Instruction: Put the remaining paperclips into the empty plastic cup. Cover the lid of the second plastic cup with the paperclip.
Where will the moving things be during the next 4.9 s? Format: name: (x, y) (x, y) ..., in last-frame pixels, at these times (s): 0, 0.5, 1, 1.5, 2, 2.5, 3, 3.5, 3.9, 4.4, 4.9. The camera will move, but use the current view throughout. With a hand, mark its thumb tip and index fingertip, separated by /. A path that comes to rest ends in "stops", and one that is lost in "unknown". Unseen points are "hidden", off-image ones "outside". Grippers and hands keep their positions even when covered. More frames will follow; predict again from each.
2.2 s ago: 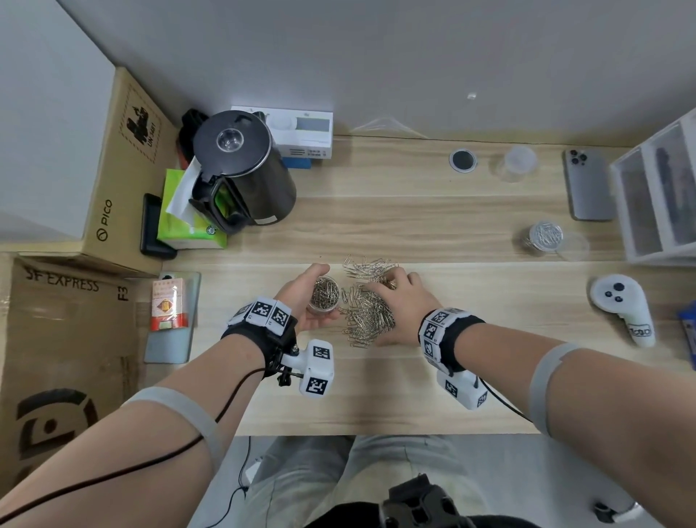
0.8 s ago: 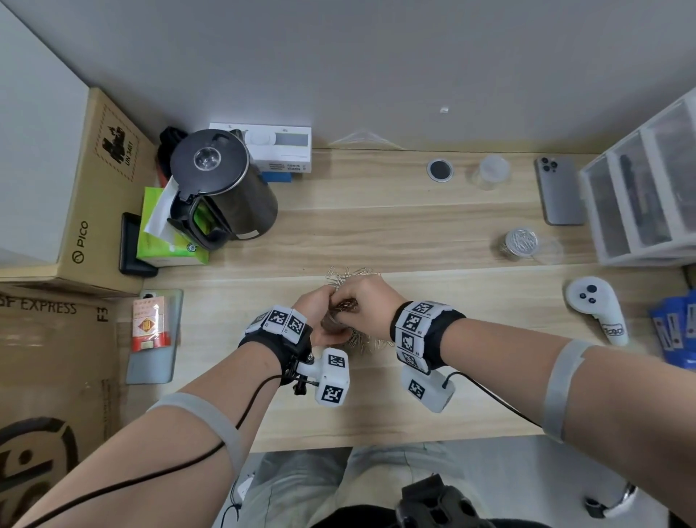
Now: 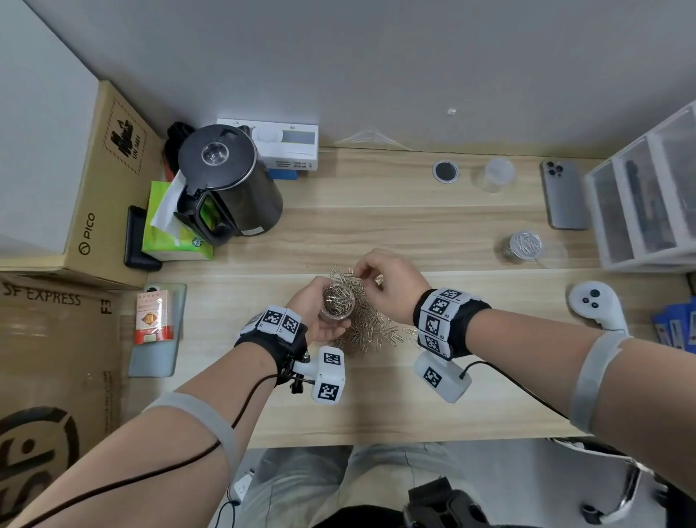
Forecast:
clear plastic cup (second): (337, 303) (305, 306) (309, 308) (338, 302) (345, 302) (349, 290) (354, 292) (362, 291) (379, 290) (425, 279) (426, 262)
pile of silver paperclips: (370, 324) (346, 315) (347, 321) (375, 326) (370, 332) (383, 327) stops
left hand: (333, 284)/(346, 301) (326, 300)/(313, 302) (301, 272)/(319, 297) (329, 268)/(348, 292) (343, 263)/(352, 286) (351, 252)/(362, 279) (349, 268)/(354, 287) (366, 257)/(381, 281) (390, 260)/(391, 274) (446, 250)/(430, 267) (425, 247)/(437, 257)
right hand: (368, 282)/(353, 276) (355, 350)/(342, 283) (368, 309)/(356, 310) (361, 291)/(350, 288) (366, 289)/(341, 283) (368, 275)/(353, 265) (368, 286)/(362, 279) (367, 293)/(366, 288) (403, 276)/(400, 276) (552, 259)/(564, 241) (553, 242)/(574, 233)

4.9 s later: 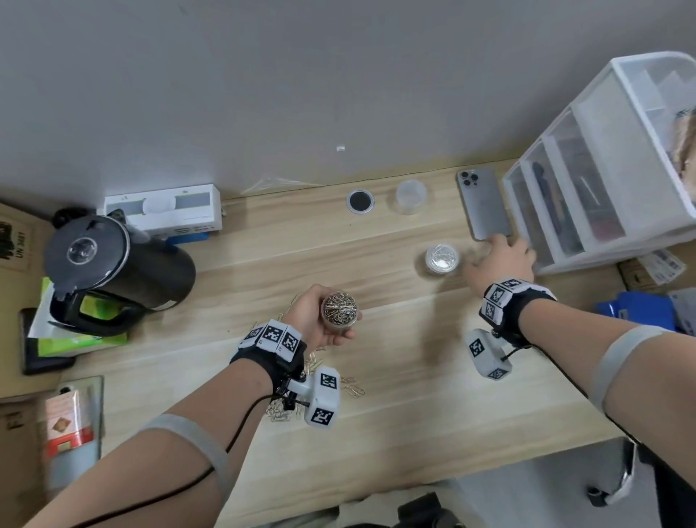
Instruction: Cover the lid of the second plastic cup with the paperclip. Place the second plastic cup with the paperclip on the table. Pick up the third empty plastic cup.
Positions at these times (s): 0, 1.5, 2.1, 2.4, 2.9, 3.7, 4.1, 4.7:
clear plastic cup (second): (339, 311) (293, 331) (340, 287) (423, 239) (443, 248) (443, 253) stops
clear round lid (second cup's): (471, 265) (296, 319) (342, 280) (423, 235) (445, 245) (446, 250) stops
clear plastic cup (third): (410, 197) (410, 197) (410, 197) (410, 197) (410, 197) (389, 201) (276, 293) (202, 353)
clear round lid (third cup's): (411, 193) (411, 193) (411, 193) (411, 193) (411, 193) (388, 196) (271, 289) (365, 290)
left hand: (335, 296)/(350, 303) (298, 310)/(310, 316) (342, 275)/(357, 278) (327, 255)/(334, 269) (321, 258)/(325, 269) (251, 283)/(269, 296) (257, 281)/(285, 297) (179, 340)/(205, 355)
right hand: (471, 261)/(491, 247) (286, 323)/(311, 322) (330, 294)/(353, 284) (406, 252)/(430, 229) (431, 261)/(453, 237) (384, 211)/(393, 203) (255, 314)/(268, 287) (368, 308)/(367, 279)

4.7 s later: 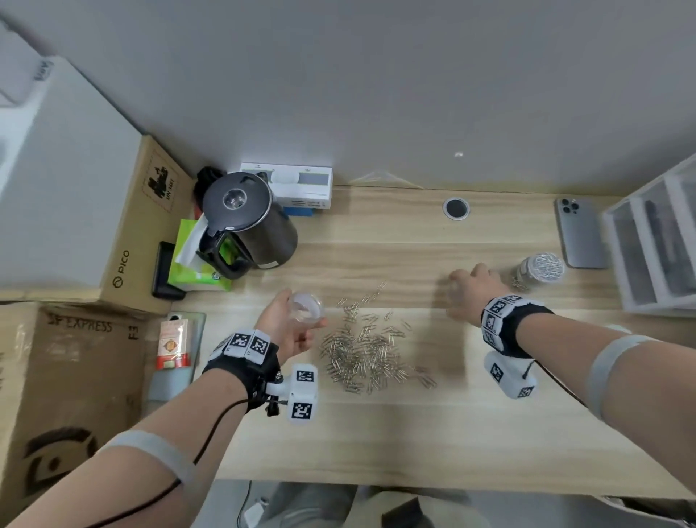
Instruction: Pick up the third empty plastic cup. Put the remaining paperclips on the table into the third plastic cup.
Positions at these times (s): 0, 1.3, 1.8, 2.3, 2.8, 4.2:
clear plastic cup (third): (306, 308) (278, 330) (279, 336) (289, 329) (308, 323) (324, 333)
pile of silver paperclips: (362, 353) (338, 365) (360, 378) (385, 330) (382, 342) (390, 358)
left hand: (291, 291)/(310, 310) (261, 312)/(284, 327) (265, 316)/(285, 332) (273, 311)/(293, 326) (294, 303)/(310, 318) (315, 312)/(327, 333)
right hand: (455, 306)/(455, 280) (328, 355)/(335, 334) (339, 364)/(338, 366) (350, 399)/(346, 399) (384, 368)/(377, 308) (378, 347)/(370, 343)

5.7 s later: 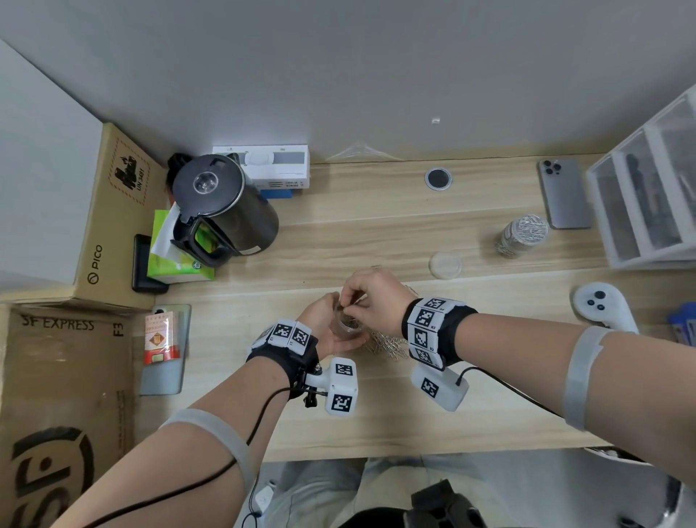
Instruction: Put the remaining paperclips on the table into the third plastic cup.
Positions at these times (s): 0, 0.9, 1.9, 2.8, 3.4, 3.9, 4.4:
clear plastic cup (third): (347, 322) (303, 336) (285, 335) (313, 309) (312, 305) (320, 304) (320, 307)
pile of silver paperclips: (385, 343) (378, 321) (387, 308) (381, 329) (383, 328) (376, 331) (377, 335)
left hand: (345, 297)/(361, 305) (295, 319)/(312, 330) (273, 317)/(295, 330) (305, 288)/(322, 304) (303, 285)/(322, 302) (310, 281)/(328, 298) (310, 287)/(327, 304)
right hand: (349, 310)/(345, 308) (376, 276)/(370, 264) (332, 350)/(328, 339) (393, 350)/(379, 305) (400, 359)/(377, 298) (379, 362)/(356, 314) (372, 334)/(363, 327)

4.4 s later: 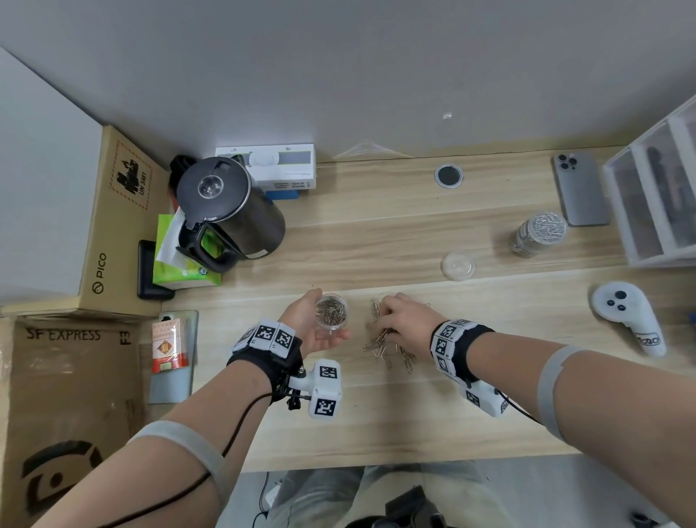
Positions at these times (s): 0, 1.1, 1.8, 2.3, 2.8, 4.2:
clear plastic cup (third): (331, 312) (347, 328) (298, 338) (310, 323) (316, 312) (329, 325)
pile of silver paperclips: (388, 339) (390, 354) (377, 328) (386, 350) (392, 339) (388, 341)
left hand: (320, 292)/(337, 309) (343, 299)/(361, 314) (292, 325)/(304, 330) (299, 309)/(315, 316) (307, 299)/(323, 307) (321, 311)/(334, 318)
right hand: (384, 339)/(374, 331) (350, 321)/(338, 314) (360, 287)/(361, 263) (375, 324)/(368, 327) (399, 320)/(390, 299) (397, 367)/(382, 320)

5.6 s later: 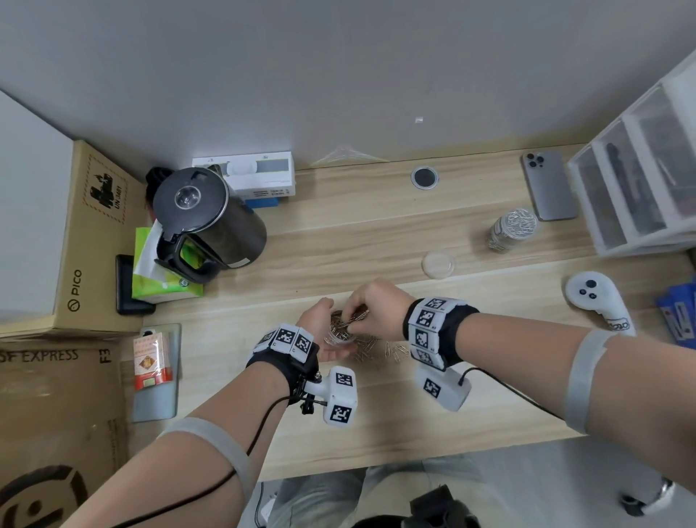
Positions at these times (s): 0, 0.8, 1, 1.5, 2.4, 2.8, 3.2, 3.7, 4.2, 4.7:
clear plastic cup (third): (341, 328) (339, 321) (327, 324) (323, 335) (309, 340) (312, 339) (323, 337) (338, 335) (334, 329) (321, 330)
pile of silver paperclips: (377, 349) (376, 346) (376, 346) (377, 344) (358, 348) (361, 348) (375, 354) stops
left hand: (332, 300)/(345, 317) (339, 294)/(347, 309) (331, 298)/(333, 313) (330, 309)/(341, 335) (316, 307)/(322, 332) (318, 308)/(324, 332) (322, 304)/(334, 332) (328, 304)/(347, 331) (337, 300)/(345, 321) (334, 301)/(330, 320)
right hand: (352, 325)/(345, 323) (355, 303)/(337, 297) (390, 293)/(380, 285) (396, 367)/(375, 317) (354, 371)/(341, 332) (360, 351)/(355, 348) (371, 341)/(364, 342) (349, 326)/(341, 325) (355, 302)/(342, 301) (379, 374)/(358, 335)

